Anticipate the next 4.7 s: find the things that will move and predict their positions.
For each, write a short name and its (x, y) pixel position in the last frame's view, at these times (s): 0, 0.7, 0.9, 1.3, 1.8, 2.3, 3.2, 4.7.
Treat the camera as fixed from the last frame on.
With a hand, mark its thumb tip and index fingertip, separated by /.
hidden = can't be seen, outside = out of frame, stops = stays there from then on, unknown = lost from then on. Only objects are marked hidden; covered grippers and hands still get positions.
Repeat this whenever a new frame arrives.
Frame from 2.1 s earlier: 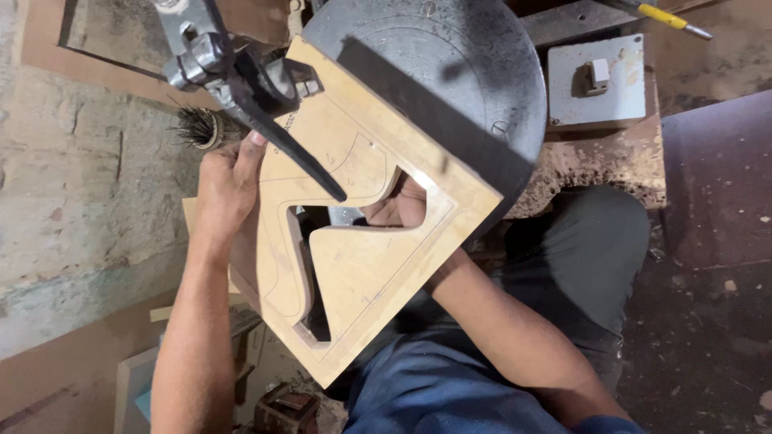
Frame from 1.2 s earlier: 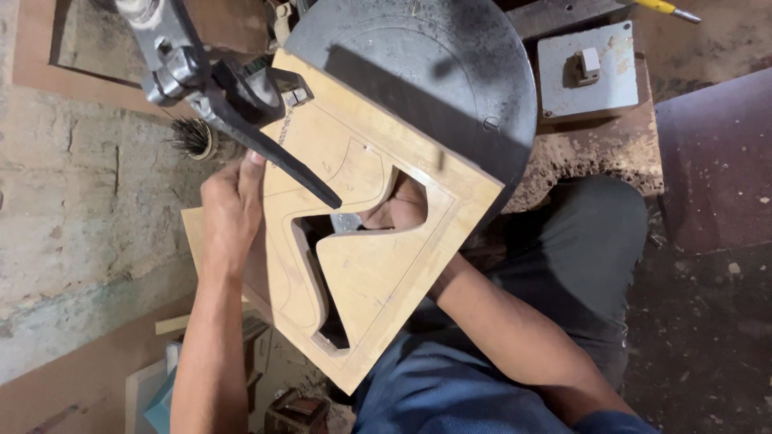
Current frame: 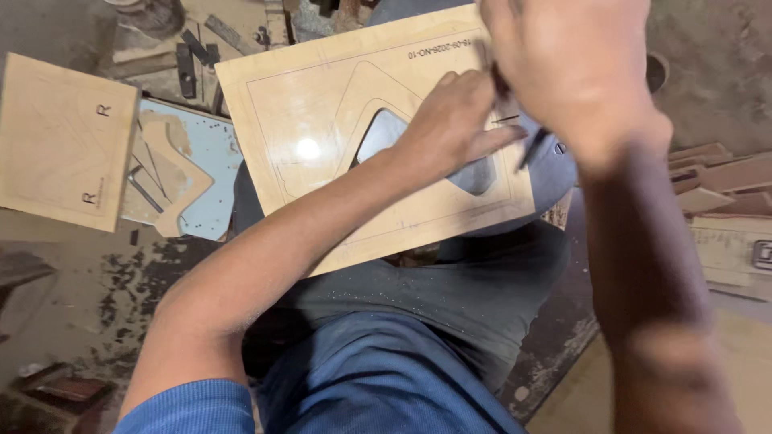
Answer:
plywood board with zigzag cutout: (376, 135) (376, 135) (376, 135) (376, 135) (325, 200) (361, 168) (365, 149) (357, 165)
left hand: (520, 134)/(504, 99) (531, 139)/(499, 104) (521, 118)/(494, 99) (521, 81)/(503, 63) (243, 277)/(201, 258) (262, 222)/(277, 214) (264, 176)/(277, 169) (261, 201)/(271, 190)

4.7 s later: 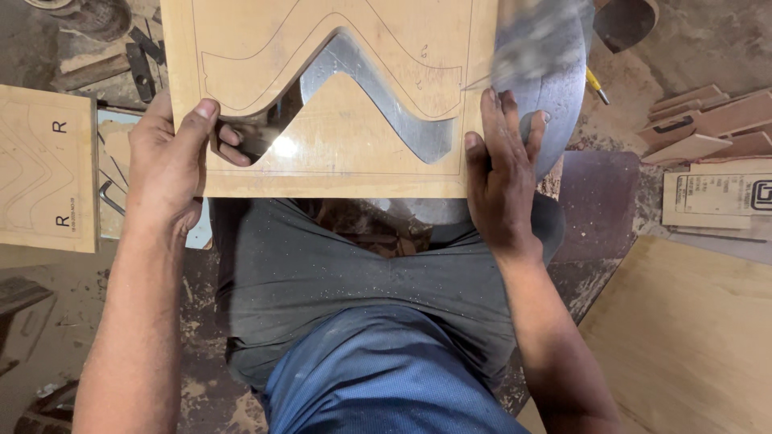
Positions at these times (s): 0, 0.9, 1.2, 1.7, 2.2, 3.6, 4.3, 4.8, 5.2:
plywood board with zigzag cutout: (332, 60) (339, 53) (347, 54) (341, 73) (324, 153) (365, 157) (363, 166) (374, 173) (379, 176)
left hand: (210, 101)/(220, 89) (209, 90)/(220, 78) (217, 84)/(226, 69) (214, 59)/outside (448, 99)/(464, 37) (461, 82)/(467, 14) (451, 98)/(453, 32) (458, 98)/(455, 33) (456, 95)/(446, 28)
right hand: (472, 137)/(487, 96) (473, 140)/(489, 101) (478, 144)/(495, 105) (484, 138)/(496, 113) (483, 140)/(478, 129) (502, 149)/(509, 115) (495, 156)/(501, 148) (503, 157)/(509, 165) (508, 151)/(508, 133)

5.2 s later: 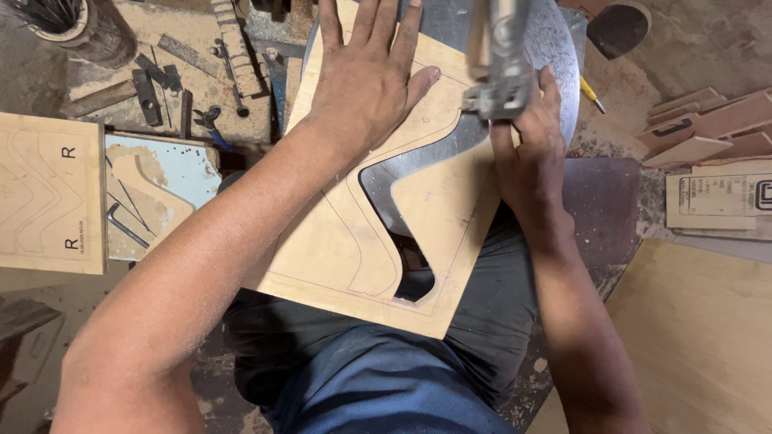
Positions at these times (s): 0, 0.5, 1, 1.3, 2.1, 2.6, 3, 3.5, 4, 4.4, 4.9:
plywood board with zigzag cutout: (374, 164) (402, 181) (414, 184) (422, 171) (456, 141) (474, 128) (478, 124) stops
left hand: (435, 67)/outside (437, 111)/(458, 64) (430, 109)/(448, 68) (435, 98)/(448, 58) (440, 89)/(450, 36) (442, 88)/(443, 33) (439, 88)/(438, 37) (437, 85)/(435, 37) (433, 82)/(431, 37) (430, 81)/(427, 38) (432, 77)/(429, 32)
right hand: (499, 114)/(496, 95) (500, 106)/(493, 84) (506, 163)/(532, 126) (508, 240)/(543, 207) (562, 187)/(582, 145) (581, 161)/(598, 117) (576, 153)/(595, 111) (578, 147)/(595, 103) (575, 144)/(592, 102) stops

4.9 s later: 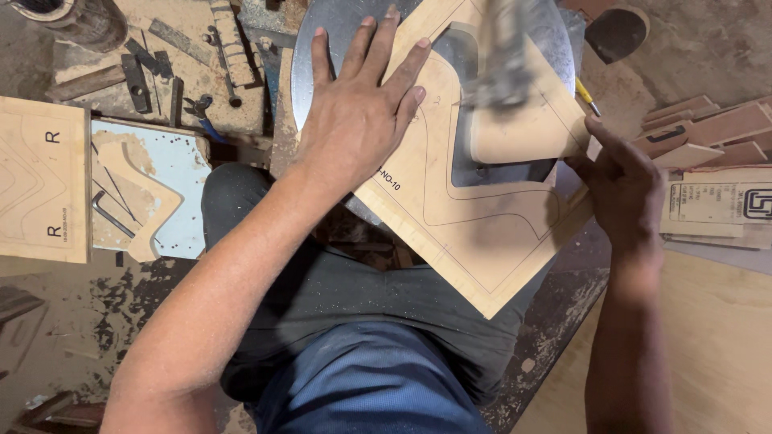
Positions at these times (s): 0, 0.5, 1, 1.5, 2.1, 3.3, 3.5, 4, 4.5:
plywood board with zigzag cutout: (468, 137) (468, 132) (465, 126) (468, 122) (467, 124) (465, 114) (471, 109) (479, 110) (478, 106)
left hand: (420, 91)/(422, 42) (422, 86)/(424, 35) (419, 79)/(421, 28) (423, 71)/(424, 18) (425, 65)/(428, 15) (426, 47)/outside (424, 44)/outside (432, 41)/outside (433, 33)/outside
right hand: (571, 164)/(594, 124) (571, 159)/(595, 116) (570, 152)/(594, 110) (573, 152)/(598, 108) (574, 149)/(599, 108) (564, 149)/(593, 112) (569, 145)/(595, 104) (577, 144)/(605, 106) (581, 135)/(610, 89)

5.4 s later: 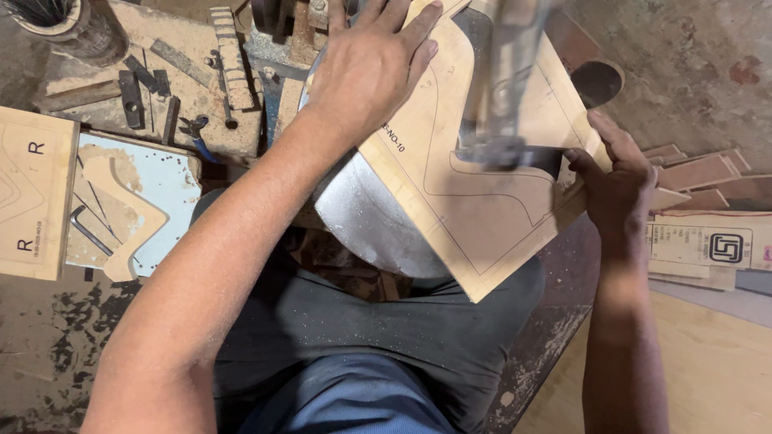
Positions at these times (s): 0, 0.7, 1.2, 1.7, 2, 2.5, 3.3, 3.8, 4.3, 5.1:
plywood board with zigzag cutout: (468, 123) (475, 119) (477, 104) (472, 116) (466, 127) (466, 138) (476, 138) (469, 145) stops
left hand: (431, 46)/(431, 8) (439, 26)/(428, 14) (440, 98)/(431, 45) (440, 99)/(437, 45) (436, 101)/(438, 50) (440, 103)/(457, 62) (458, 76)/(437, 69) (465, 69)/(454, 57) unknown
right hand: (566, 154)/(590, 116) (581, 159)/(602, 128) (576, 148)/(606, 113) (570, 179)/(595, 151) (578, 162)/(591, 138) (551, 179)/(561, 152) (545, 204)/(545, 180) (523, 222)/(524, 197) (517, 227)/(519, 201) (514, 215)/(513, 186)

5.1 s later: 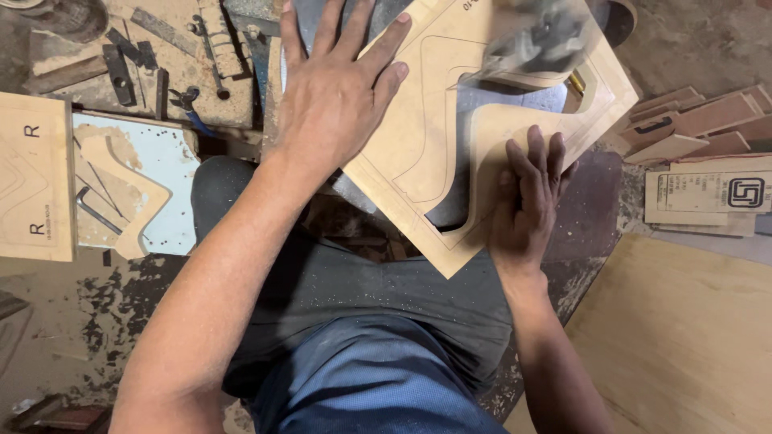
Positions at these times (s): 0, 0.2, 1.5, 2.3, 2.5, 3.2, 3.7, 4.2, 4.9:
plywood board with zigzag cutout: (468, 94) (462, 89) (452, 86) (451, 81) (447, 81) (446, 70) (440, 66) (430, 66) (423, 55)
left hand: (402, 67)/(402, 19) (404, 61)/(404, 13) (394, 56)/(394, 8) (390, 49)/(389, 3) (392, 46)/outside (389, 34)/outside (376, 35)/outside (369, 35)/outside (363, 27)/(346, 13)
right hand: (511, 173)/(510, 144) (507, 175)/(508, 146) (501, 169)/(499, 140) (497, 164)/(493, 139) (491, 169)/(490, 140) (490, 154)/(490, 125) (493, 147)/(488, 120) (486, 145)/(483, 120) (485, 135)/(484, 119)

